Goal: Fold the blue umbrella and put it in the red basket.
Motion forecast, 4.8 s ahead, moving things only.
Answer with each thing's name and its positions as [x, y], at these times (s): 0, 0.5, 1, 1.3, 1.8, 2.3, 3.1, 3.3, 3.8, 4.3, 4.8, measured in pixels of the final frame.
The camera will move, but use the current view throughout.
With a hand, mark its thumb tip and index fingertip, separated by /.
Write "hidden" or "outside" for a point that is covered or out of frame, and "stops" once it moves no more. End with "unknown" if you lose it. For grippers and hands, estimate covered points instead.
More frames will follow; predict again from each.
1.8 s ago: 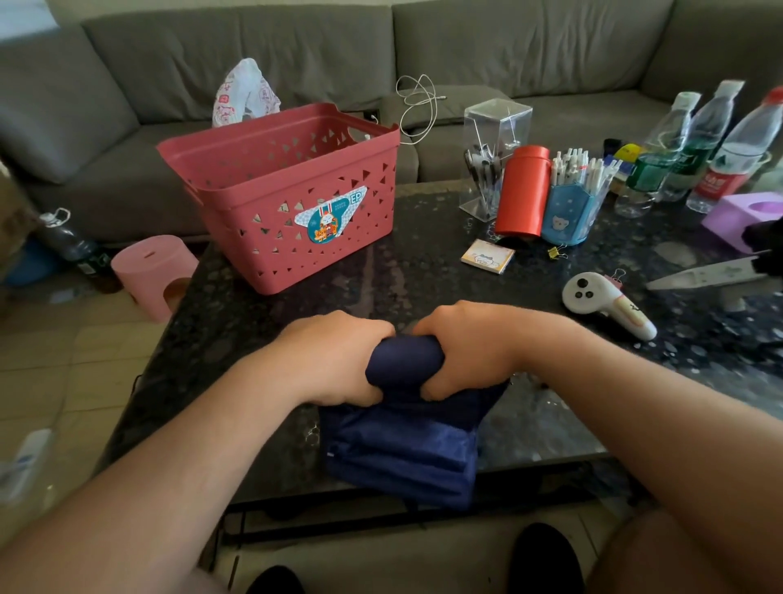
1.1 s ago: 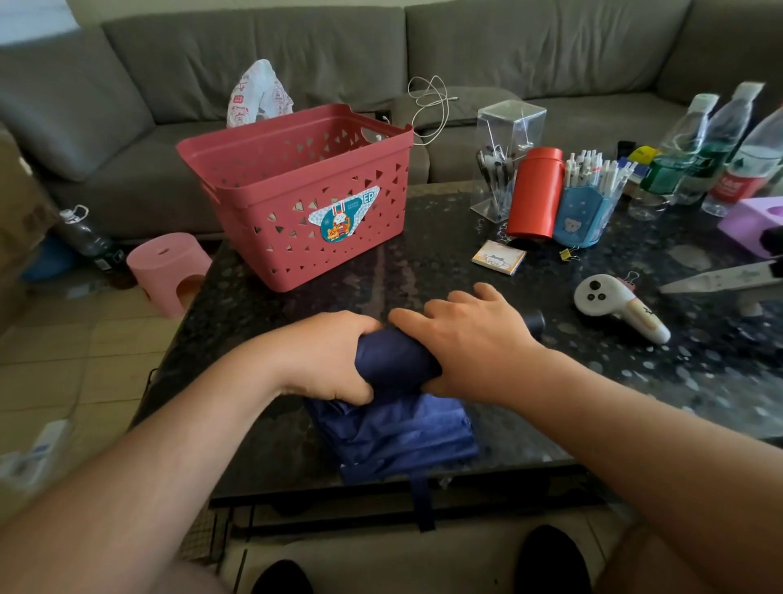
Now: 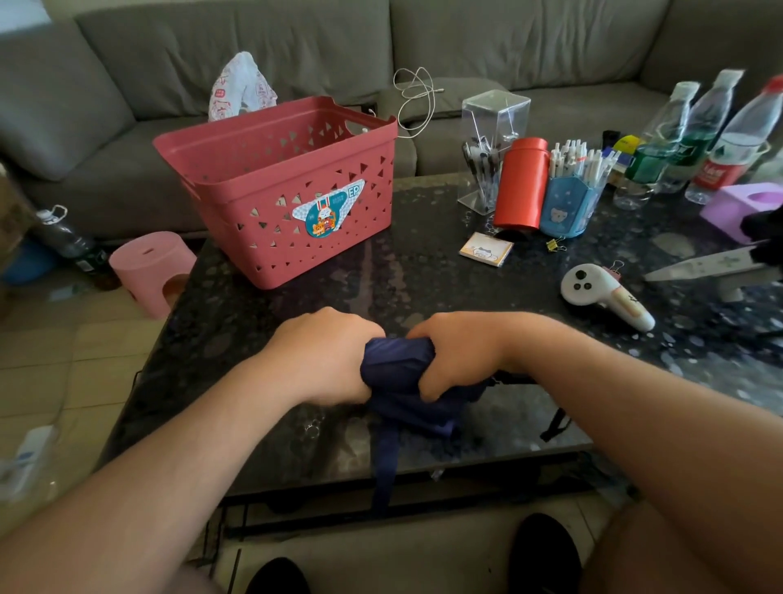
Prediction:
navy blue folding umbrella: [404, 370] [401, 361] [402, 366] [399, 359] [423, 335] [434, 310] [395, 391] [399, 392] [407, 389] [411, 384] [420, 380]
left hand: [368, 383]/[367, 361] [373, 377]/[388, 349] [368, 380]/[365, 362] [369, 395]/[375, 372] [363, 313]/[341, 274] [375, 290]/[399, 323] [351, 321]/[358, 295] [346, 324]/[342, 312] [348, 302]/[348, 304] [370, 331]/[378, 324] [386, 348]/[396, 343]
right hand: [424, 395]/[414, 372] [423, 394]/[414, 365] [427, 399]/[424, 374] [422, 372]/[415, 346] [424, 368]/[423, 350] [420, 341]/[429, 322] [428, 434]/[412, 375] [440, 437]/[413, 383] [421, 423]/[393, 378] [402, 381]/[406, 395] [439, 400]/[420, 403]

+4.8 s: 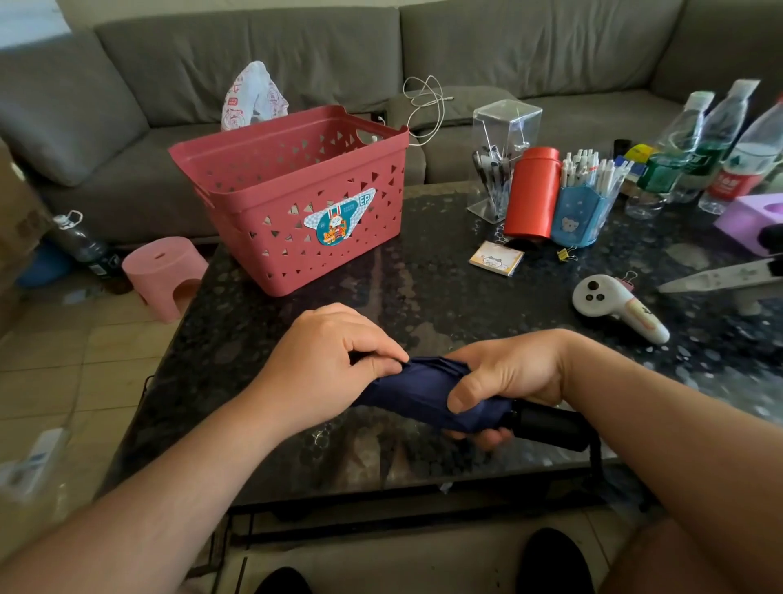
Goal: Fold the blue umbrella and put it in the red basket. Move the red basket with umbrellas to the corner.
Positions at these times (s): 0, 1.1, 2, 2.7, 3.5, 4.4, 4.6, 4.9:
navy blue folding umbrella: [432, 393] [338, 272] [282, 160] [393, 251] [367, 188] outside outside outside
red perforated plastic basket: [300, 197] [300, 197] [300, 197] [325, 244] [329, 201] [128, 27] outside outside
left hand: [398, 360]/[408, 355] [277, 215]/[281, 225] [232, 162]/[217, 173] [354, 269]/[342, 279] [239, 171]/[243, 188] outside outside unknown
right hand: [451, 414]/[431, 415] [435, 270]/[428, 265] [356, 131]/[366, 139] [438, 159]/[434, 124] [400, 152]/[405, 160] outside outside outside

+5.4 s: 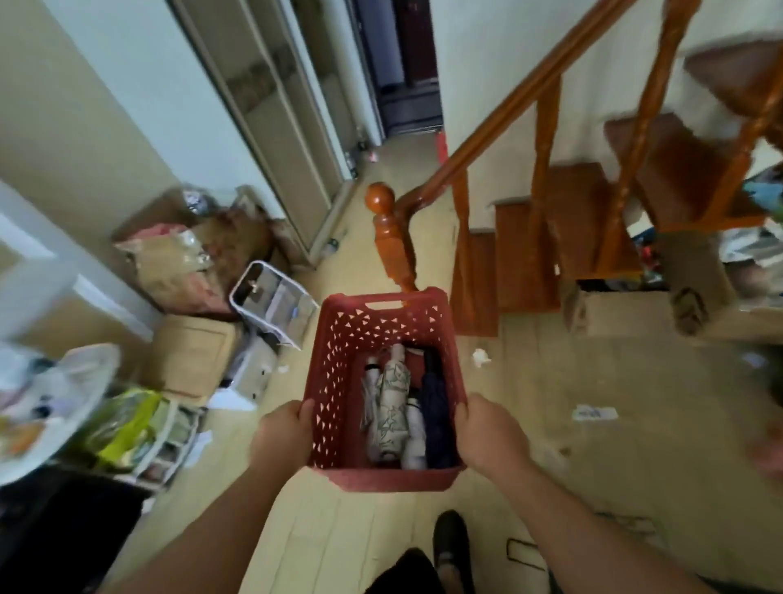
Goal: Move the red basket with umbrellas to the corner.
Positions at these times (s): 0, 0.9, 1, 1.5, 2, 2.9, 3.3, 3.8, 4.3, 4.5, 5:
navy blue folding umbrella: [437, 410] [281, 231] [285, 215] [309, 144] [337, 102] [362, 56] [362, 43] [343, 41] [327, 50] [322, 53] [319, 57]
red perforated plastic basket: [385, 389] [267, 232] [272, 218] [297, 150] [331, 106] [355, 60] [354, 49] [334, 49] [320, 58] [317, 61] [312, 64]
left hand: [308, 399]/[309, 423] [220, 233]/[222, 249] [228, 216]/[231, 231] [264, 147]/[266, 158] [305, 101]/[306, 111] [337, 57]/[338, 65] [338, 47]/[338, 54] [322, 49]/[324, 55] [312, 58]/[316, 63] [311, 59]/[315, 65] [308, 61]/[310, 67]
right hand: [463, 401]/[462, 417] [296, 220]/[301, 234] [300, 203]/[306, 217] [321, 136]/[324, 146] [347, 97]/[348, 103] [369, 50]/[370, 56] [367, 36]/[367, 42] [345, 36]/[348, 38] [327, 44]/[330, 49] [323, 49]/[326, 53] [318, 53]/[322, 56]

